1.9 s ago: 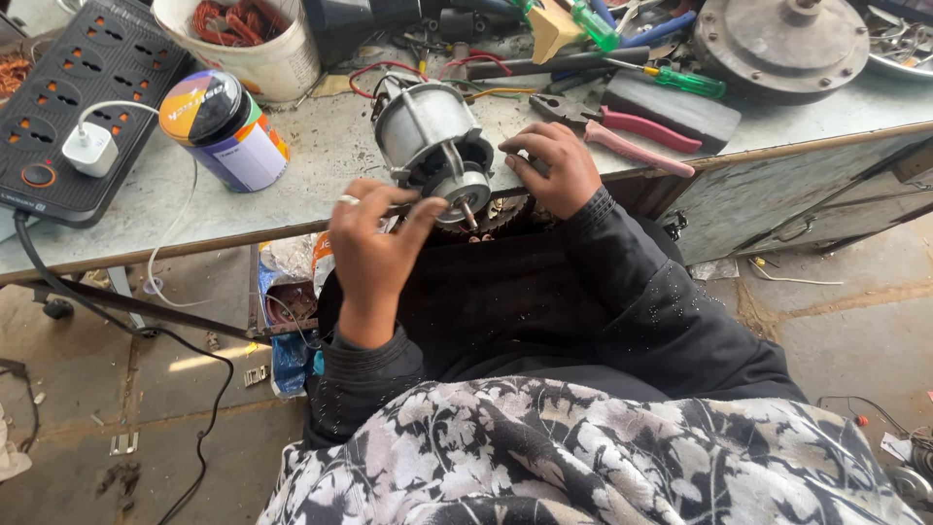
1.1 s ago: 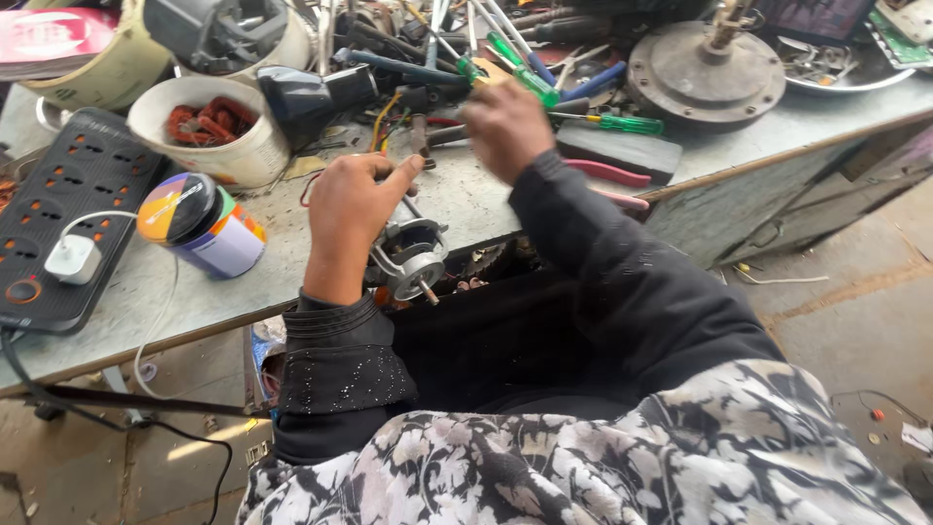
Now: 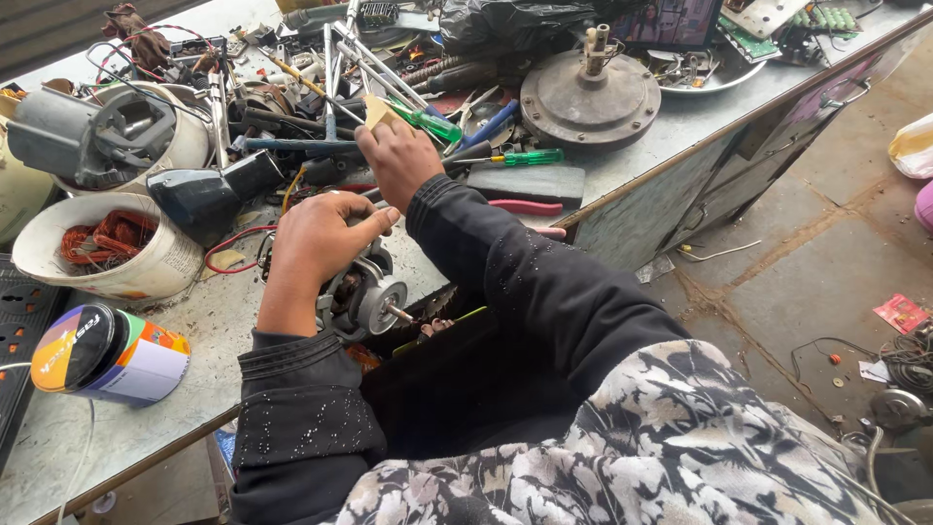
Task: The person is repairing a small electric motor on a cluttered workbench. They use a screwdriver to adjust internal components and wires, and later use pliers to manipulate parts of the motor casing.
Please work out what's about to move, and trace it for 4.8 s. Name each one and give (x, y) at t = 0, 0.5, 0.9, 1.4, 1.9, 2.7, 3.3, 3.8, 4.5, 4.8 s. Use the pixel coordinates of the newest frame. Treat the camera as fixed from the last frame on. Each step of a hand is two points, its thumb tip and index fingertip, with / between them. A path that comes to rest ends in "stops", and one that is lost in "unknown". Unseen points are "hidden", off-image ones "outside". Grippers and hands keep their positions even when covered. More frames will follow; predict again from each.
small silver electric motor: (354, 289) (351, 287) (354, 279) (341, 297) (316, 294) (304, 310) (302, 296) (312, 298) (312, 299) (315, 291)
long green-handled screwdriver with yellow-sleeved shaft: (338, 105) (340, 100) (357, 110) (486, 210) (510, 386) (464, 411) (462, 406) (471, 405) (468, 398) (479, 388)
pale wooden block: (382, 114) (372, 106) (398, 175) stops
left hand: (396, 220)/(373, 226) (393, 211)/(370, 222) (390, 200)/(369, 207) (349, 206)/(342, 214) (305, 232)/(315, 238) (257, 239)/(272, 250) (225, 259)/(264, 251) (251, 254)/(275, 252) stops
right hand: (375, 156)/(363, 129) (379, 147)/(375, 131) (417, 139)/(394, 119) (558, 290)/(515, 269) (613, 416)/(572, 403) (552, 429)/(524, 453) (537, 413)/(515, 452) (547, 418)/(520, 449) (547, 428)/(517, 416) (566, 410)/(528, 388)

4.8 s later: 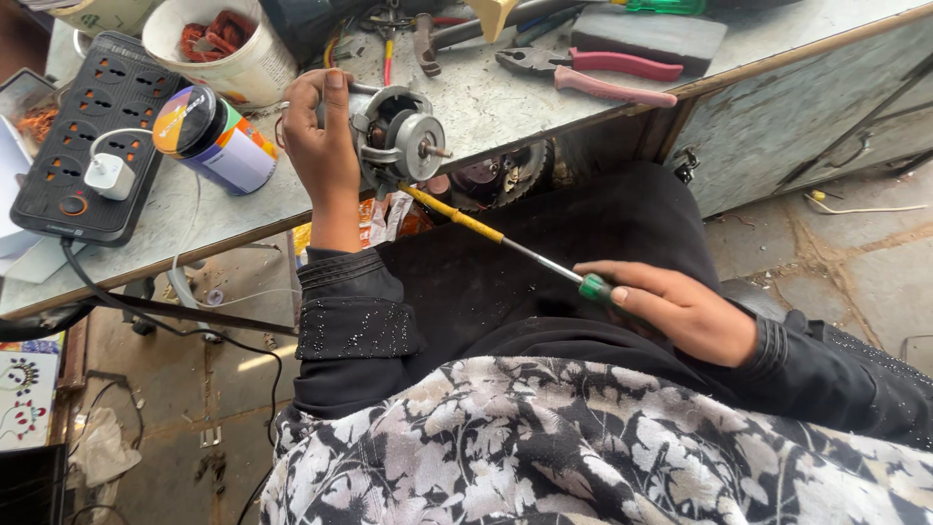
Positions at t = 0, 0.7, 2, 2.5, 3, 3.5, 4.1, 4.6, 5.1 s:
small silver electric motor: (388, 131) (387, 124) (383, 128) (378, 129) (350, 139) (359, 130) (377, 124) stops
long green-handled screwdriver with yellow-sleeved shaft: (525, 251) (537, 231) (529, 234) (530, 233) (526, 242) (533, 238) (546, 227) stops
left hand: (335, 75)/(350, 85) (346, 99)/(348, 85) (362, 54)/(361, 77) (339, 56)/(331, 57) (301, 154)/(278, 150) (309, 150)/(303, 155) (308, 155)/(309, 156) (349, 175)/(329, 164) (352, 171)/(328, 159)
right hand: (612, 295)/(578, 268) (615, 282)/(601, 239) (621, 278)/(593, 245) (631, 273)/(596, 250) (626, 274)/(582, 261) (629, 271)/(590, 256) (641, 254)/(601, 244) stops

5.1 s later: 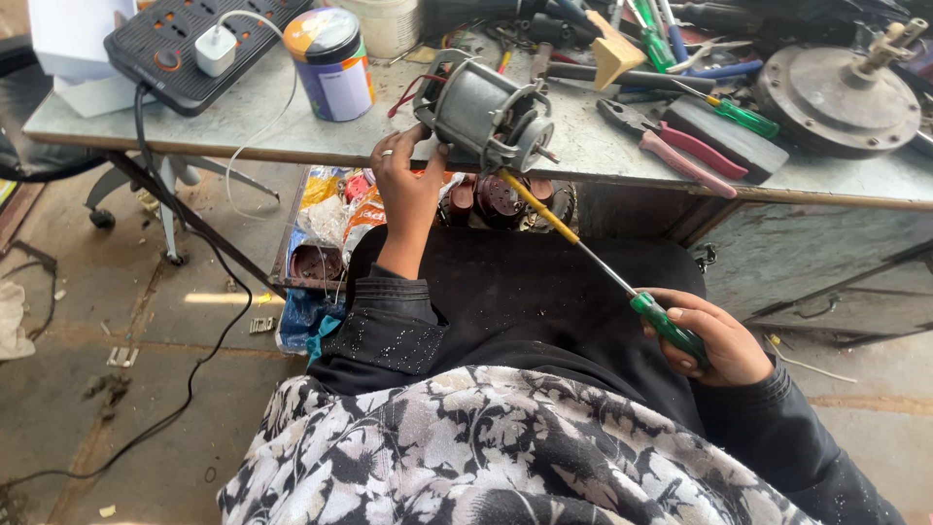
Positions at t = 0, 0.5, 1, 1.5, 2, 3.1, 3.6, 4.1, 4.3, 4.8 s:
small silver electric motor: (484, 112) (472, 115) (468, 117) (466, 117) (468, 117) (444, 104) (437, 115) (461, 118) (471, 115) (487, 109)
long green-handled screwdriver with yellow-sleeved shaft: (598, 260) (599, 263) (596, 270) (595, 273) (597, 271) (629, 261) (632, 262) (628, 265) (625, 266) (613, 260)
left hand: (442, 148)/(425, 129) (433, 147)/(421, 131) (428, 147)/(416, 133) (425, 145)/(415, 129) (433, 146)/(418, 136) (418, 139)/(414, 127) (392, 140)/(398, 131) (434, 155)/(413, 135) (440, 154)/(403, 132) (474, 150)/(415, 110)
right hand: (677, 312)/(639, 294) (684, 321)/(646, 297) (675, 324)/(640, 301) (672, 325)/(639, 304) (672, 324)/(639, 303) (683, 337)/(678, 287) (681, 338)/(682, 294) (677, 335)/(679, 291) (672, 333)/(677, 291) (660, 331)/(664, 291)

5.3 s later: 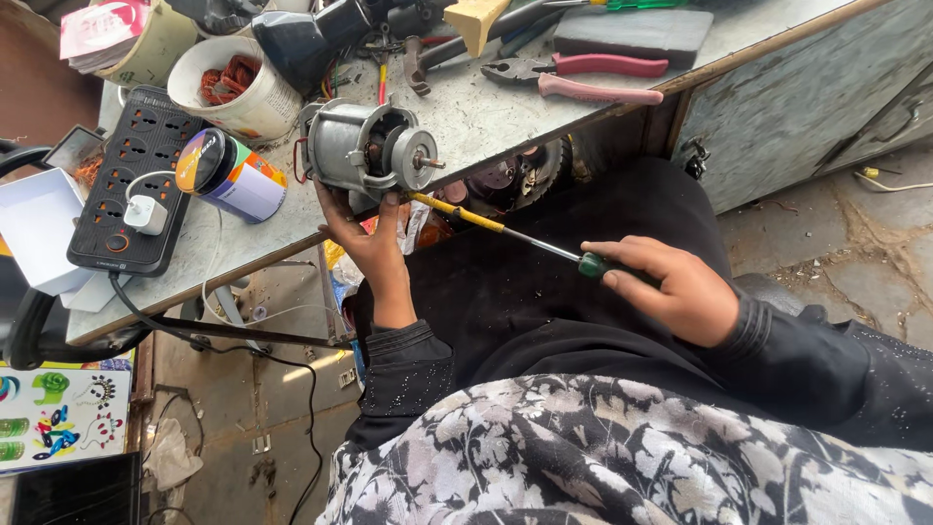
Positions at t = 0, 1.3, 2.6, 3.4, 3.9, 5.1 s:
left hand: (395, 194)/(318, 178) (392, 208)/(316, 189) (390, 213)/(313, 196) (391, 213)/(313, 196) (399, 208)/(319, 192) (401, 203)/(321, 187)
right hand: (607, 280)/(583, 244) (608, 290)/(582, 253) (608, 281)/(597, 245) (602, 297)/(582, 258) (635, 297)/(611, 273) (621, 289)/(597, 271)

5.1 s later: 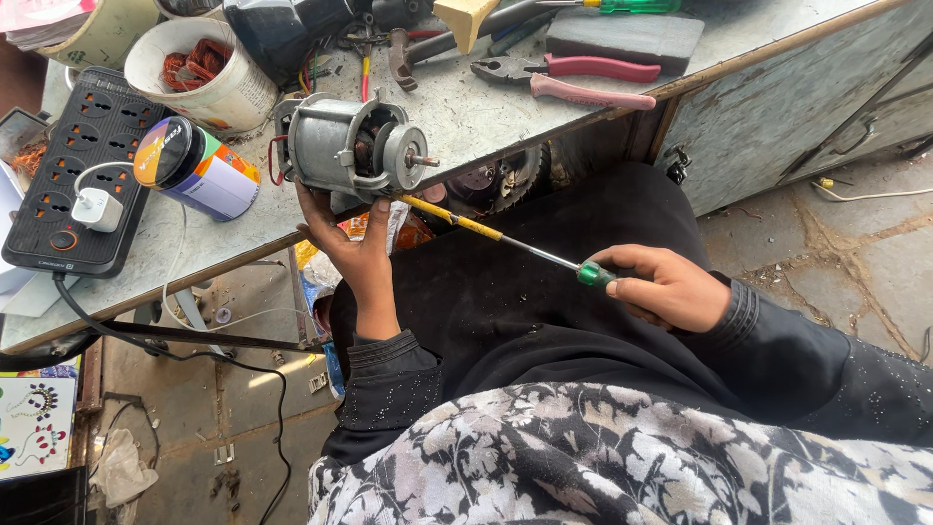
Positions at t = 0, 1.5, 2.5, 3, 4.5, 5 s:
long green-handled screwdriver with yellow-sleeved shaft: (522, 246) (517, 231) (533, 233) (535, 231) (524, 240) (522, 237)
right hand: (612, 289)/(586, 271) (604, 264)/(573, 245) (632, 269)/(602, 239) (634, 279)/(602, 232) (610, 280)/(602, 248) (615, 285)/(605, 247)

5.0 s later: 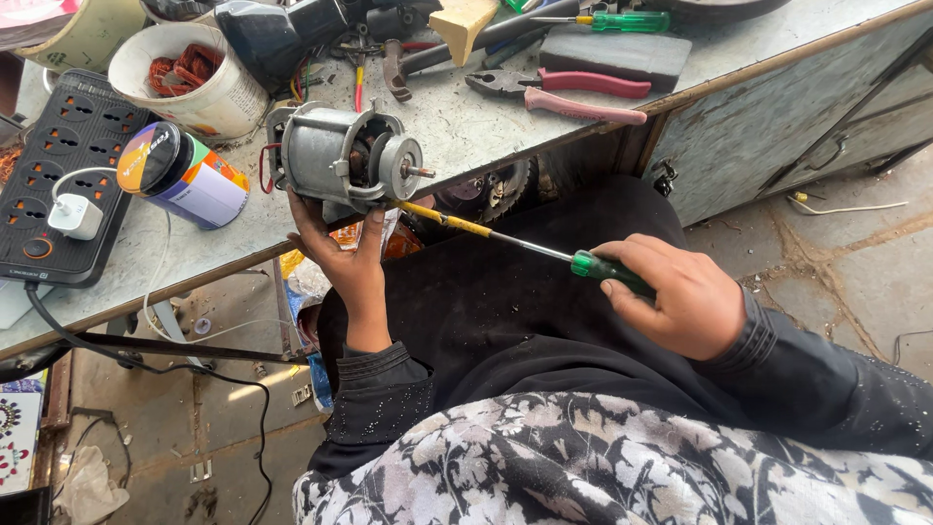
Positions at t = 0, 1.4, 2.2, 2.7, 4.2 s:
small silver electric motor: (344, 155) (329, 171) (336, 167) stops
long green-handled screwdriver with yellow-sleeved shaft: (516, 242) (387, 110) stops
short green-handled screwdriver: hidden outside outside (525, 168) (450, 224)
left hand: (380, 208)/(292, 190) (375, 226)/(285, 210) (379, 223)/(292, 208) (382, 226)/(295, 211) (381, 221)/(289, 206)
right hand: (608, 291)/(598, 254) (433, 81)/(441, 56) outside (575, 160)/(538, 164) (487, 252)/(457, 217)

